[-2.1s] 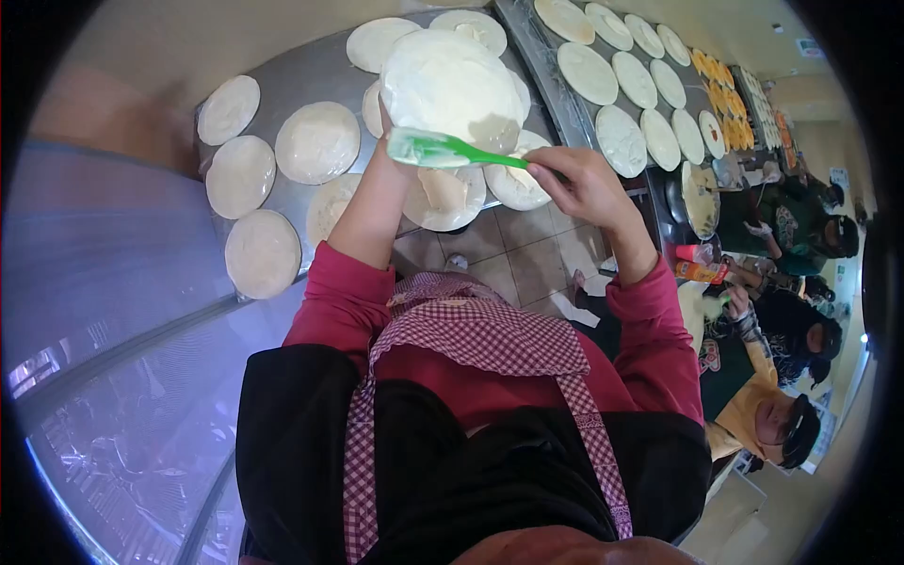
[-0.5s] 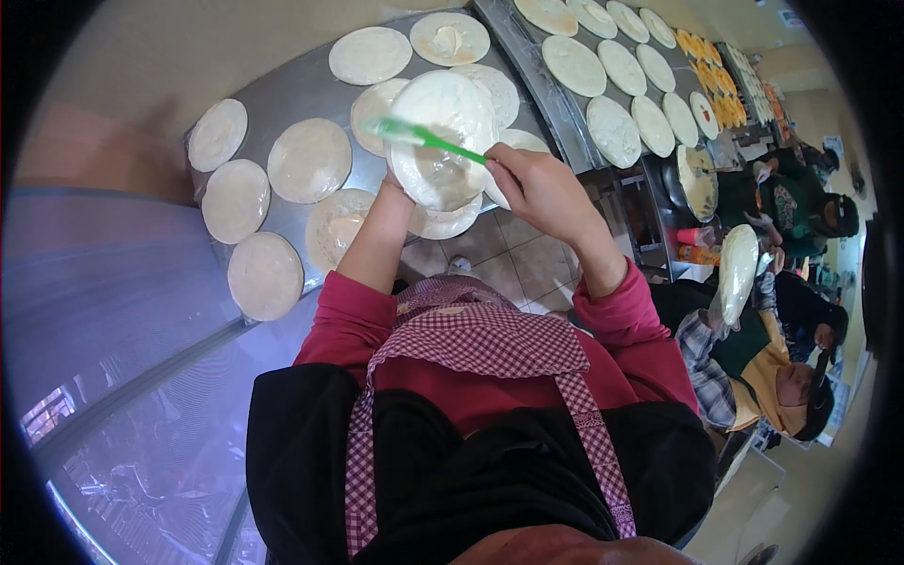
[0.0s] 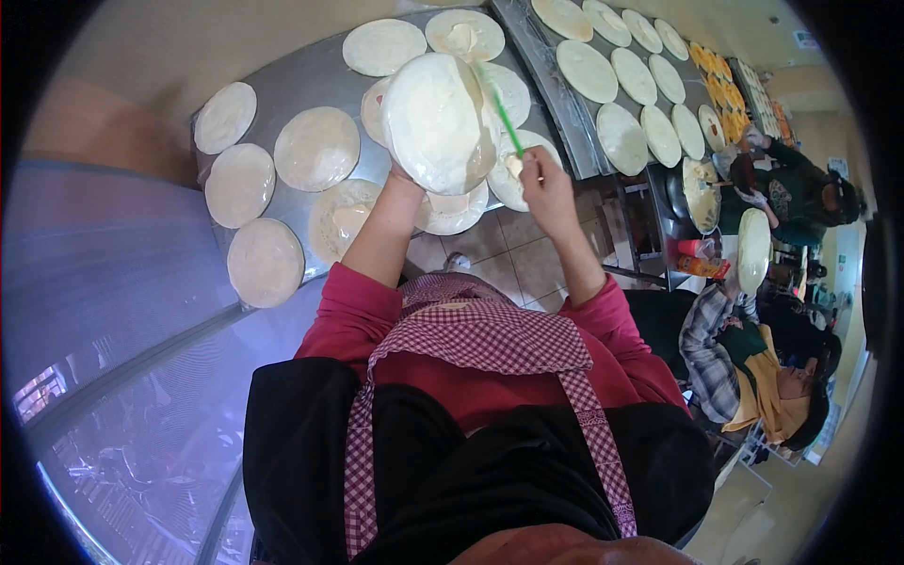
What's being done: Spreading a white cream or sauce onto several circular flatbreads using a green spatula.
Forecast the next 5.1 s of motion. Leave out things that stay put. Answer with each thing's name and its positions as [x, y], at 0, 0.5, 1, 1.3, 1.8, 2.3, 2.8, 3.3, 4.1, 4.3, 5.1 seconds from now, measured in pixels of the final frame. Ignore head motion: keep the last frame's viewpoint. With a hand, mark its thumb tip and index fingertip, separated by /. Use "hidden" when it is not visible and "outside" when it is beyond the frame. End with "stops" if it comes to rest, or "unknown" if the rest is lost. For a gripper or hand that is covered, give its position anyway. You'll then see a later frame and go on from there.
green spatula: [501, 113] [439, 131] [431, 149] [439, 103] [437, 140] [449, 71] [337, 133] [371, 76] [284, 77] [288, 75] [322, 78]
round flatbread with white cream: [441, 123] [436, 116] [428, 116] [427, 118] [384, 119] [342, 98] [317, 96] [311, 77] [238, 64] [240, 65] [273, 47]
left hand: [383, 101]/[437, 80] [374, 97]/[429, 74] [375, 92]/[420, 73] [374, 89]/[415, 74] [342, 93]/[375, 77] [297, 92]/[333, 63] [283, 88]/[316, 66] [272, 79]/[298, 54] [212, 73]/[224, 53] [213, 72]/[226, 53] [244, 54]/[257, 43]
right hand: [526, 157]/[523, 159] [475, 171]/[472, 168] [469, 189]/[468, 185] [490, 135]/[487, 135] [497, 142]/[498, 142] [481, 107]/[475, 119] [378, 146]/[379, 149] [397, 92]/[400, 96] [296, 83]/[285, 95] [298, 85]/[286, 94] [330, 86]/[316, 93]

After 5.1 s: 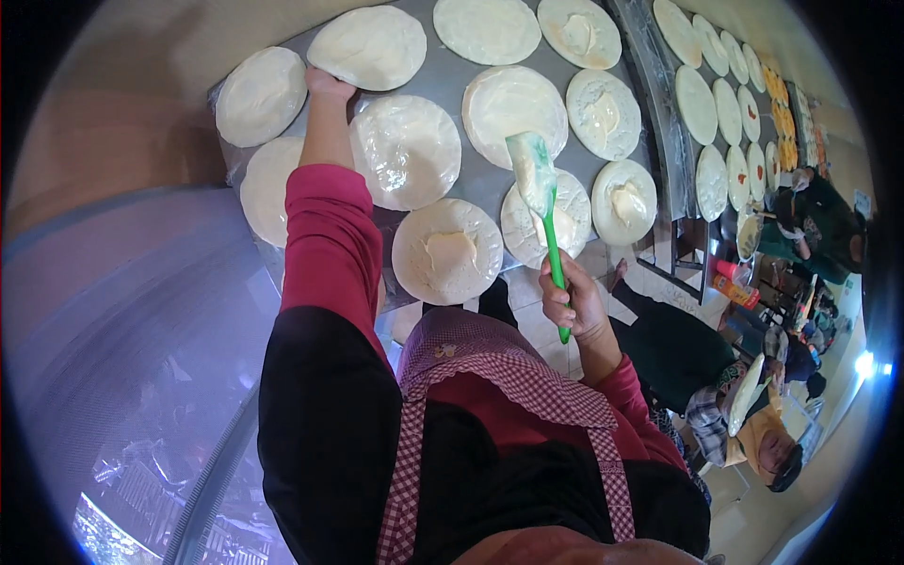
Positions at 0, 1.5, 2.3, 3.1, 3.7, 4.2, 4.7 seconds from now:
green spatula: [548, 226] [761, 261] [780, 237] [803, 310] [792, 331] [793, 324] [801, 315]
round flatbread with white cream: [367, 47] [383, 57] stops
round flatbread with white cream: [603, 113] [603, 113] [636, 120] [655, 152] [685, 153] [695, 160] [698, 161]
left hand: [311, 54]/[334, 33] [716, 157]/[705, 148] [756, 163]/[748, 158] [789, 274]/[799, 266] [798, 276]/[804, 269] [806, 287]/[810, 273] [805, 282]/[809, 266]
right hand: [565, 255]/[546, 269] [760, 277]/[755, 278] [780, 249]/[778, 252] [798, 328]/[792, 329] [788, 351]/[787, 348] [786, 346]/[785, 343] [794, 336]/[793, 334]

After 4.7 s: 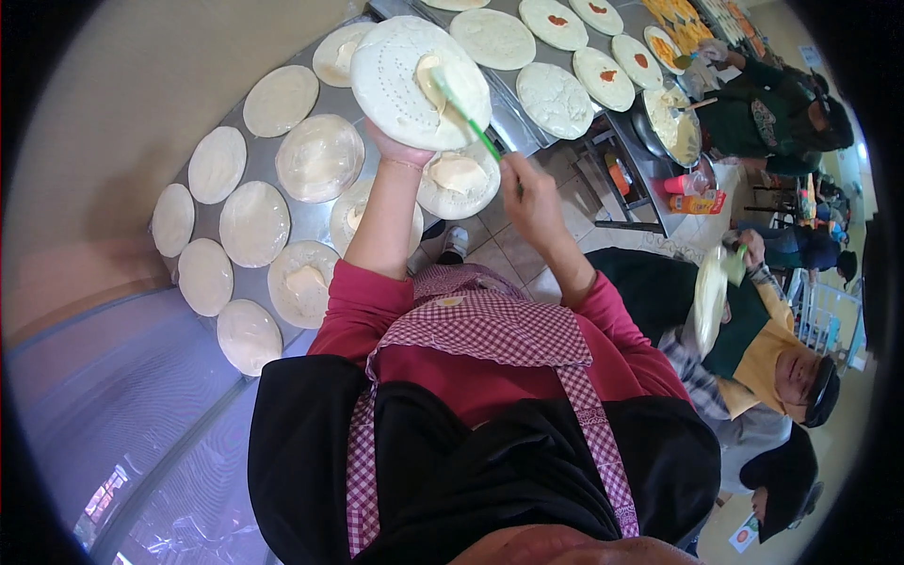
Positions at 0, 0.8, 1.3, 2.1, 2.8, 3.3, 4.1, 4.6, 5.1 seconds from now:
green spatula: [470, 121] [435, 162] [429, 167] [467, 102] [447, 130] [511, 80] [494, 115] [496, 126] [491, 126]
round flatbread with white cream: [421, 83] [411, 92] [409, 97] [416, 84] [445, 92] [450, 98] [448, 116] [425, 100] [409, 93]
left hand: [367, 85]/[400, 54] [363, 93]/[399, 61] [366, 97]/[407, 67] [357, 89]/[392, 54] [383, 74]/[434, 53] [378, 88]/[424, 60] [386, 95]/[427, 75] [367, 90]/[403, 63] [351, 87]/[389, 54]
right hand: [504, 165]/[505, 165] [483, 195]/[487, 196] [476, 201]/[478, 199] [495, 154]/[494, 155] [494, 170]/[497, 167] [540, 124]/[539, 126] [529, 155]/[529, 153] [532, 170]/[531, 168] [530, 172]/[526, 172]

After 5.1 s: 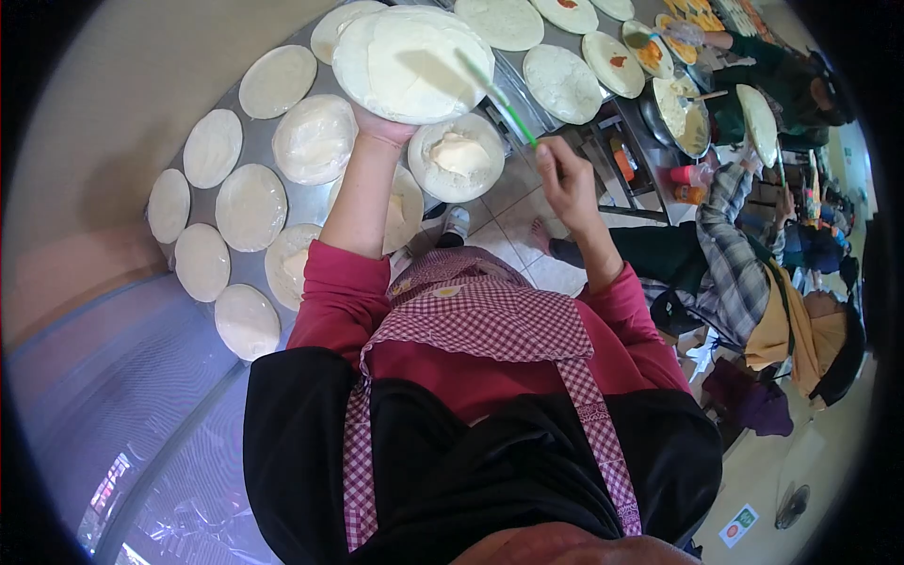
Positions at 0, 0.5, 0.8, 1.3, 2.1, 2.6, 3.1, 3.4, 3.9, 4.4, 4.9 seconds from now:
green spatula: [500, 102] [491, 132] [513, 123] [515, 120] [457, 137] [498, 113] [509, 116] [453, 144] [503, 57] [455, 66] [513, 92]
round flatbread with white cream: [412, 65] [407, 57] [403, 56] [395, 54] [380, 47] [393, 46] [401, 44] [381, 46] [393, 66] [458, 98] [459, 89]
right hand: [540, 153]/[536, 153] [526, 175]/[523, 171] [544, 157]/[547, 150] [546, 157]/[553, 148] [501, 172]/[503, 168] [525, 158]/[522, 160] [534, 158]/[530, 161] [501, 188]/[499, 185] [530, 119]/[523, 127] [516, 110]/[515, 111] [533, 149]/[529, 150]

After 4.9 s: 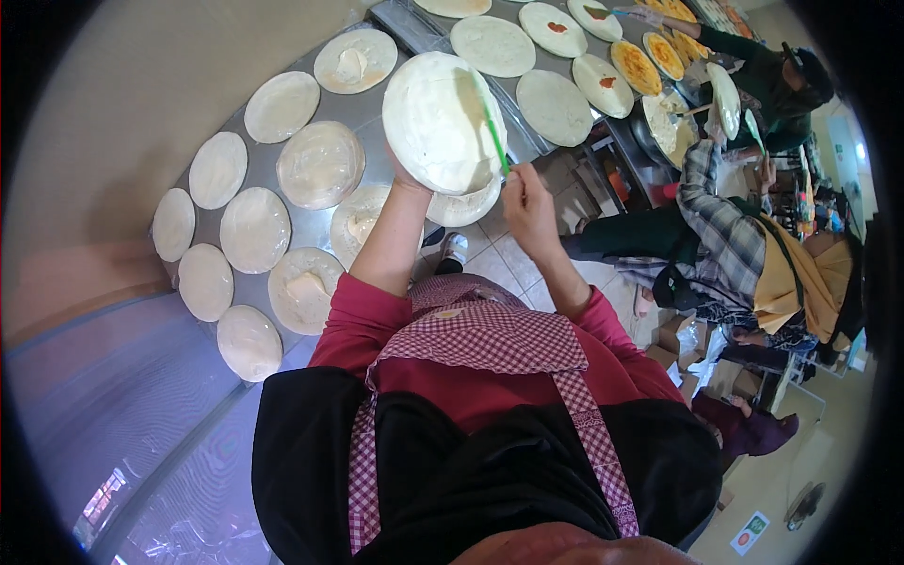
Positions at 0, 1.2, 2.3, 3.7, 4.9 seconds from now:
green spatula: [492, 124] [424, 168] [397, 192] [497, 136] [425, 158]
round flatbread with white cream: [444, 123] [440, 133] [426, 123] [387, 90] [424, 154]
left hand: [393, 111]/[425, 86] [386, 111]/[429, 90] [367, 106]/[400, 84] [351, 92]/[391, 58] [379, 145]/[414, 125]
right hand: [512, 175]/[509, 176] [478, 191]/[479, 184] [454, 214]/[457, 205] [522, 189]/[517, 189] [478, 191]/[477, 189]

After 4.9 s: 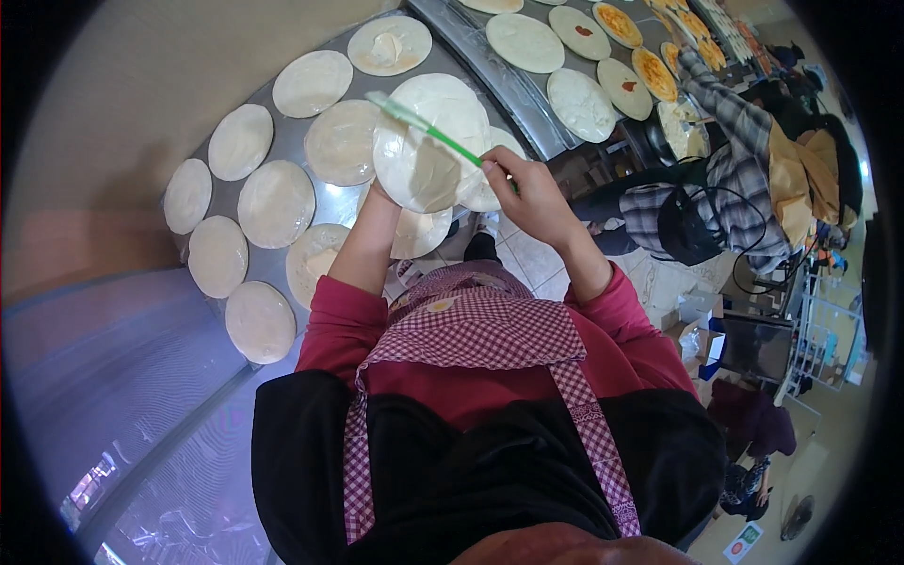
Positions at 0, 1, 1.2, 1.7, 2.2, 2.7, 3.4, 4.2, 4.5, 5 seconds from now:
green spatula: [435, 133] [514, 59] [521, 62] [508, 65] [507, 66] [535, 56] [509, 29] [360, 181] [391, 123] [373, 161]
round flatbread with white cream: [431, 141] [416, 90] [418, 93] [420, 98] [432, 103] [432, 103] [432, 103] [432, 103] [432, 103] hidden
round flatbread with browned edge and white cream: [390, 45] [390, 45] [390, 45] [390, 45] [390, 45] [392, 18] outside [308, 150] [312, 134] [299, 160]
left hand: [388, 124]/[424, 107] [383, 81]/[392, 68] [388, 91]/[396, 75] [393, 113]/[400, 98] [381, 71]/[385, 73] [364, 32]/[367, 40] [318, 16]/[330, 1] [277, 143]/[302, 105] [279, 140]/[306, 102] [284, 161]/[305, 126]
right hand: [487, 167]/[486, 166] [534, 83]/[529, 91] [541, 85]/[535, 94] [529, 89]/[521, 97] [527, 87]/[519, 96] [553, 73]/[544, 81] [529, 57]/[520, 64] [393, 205]/[398, 206] [422, 165]/[425, 165] [394, 186]/[400, 188]

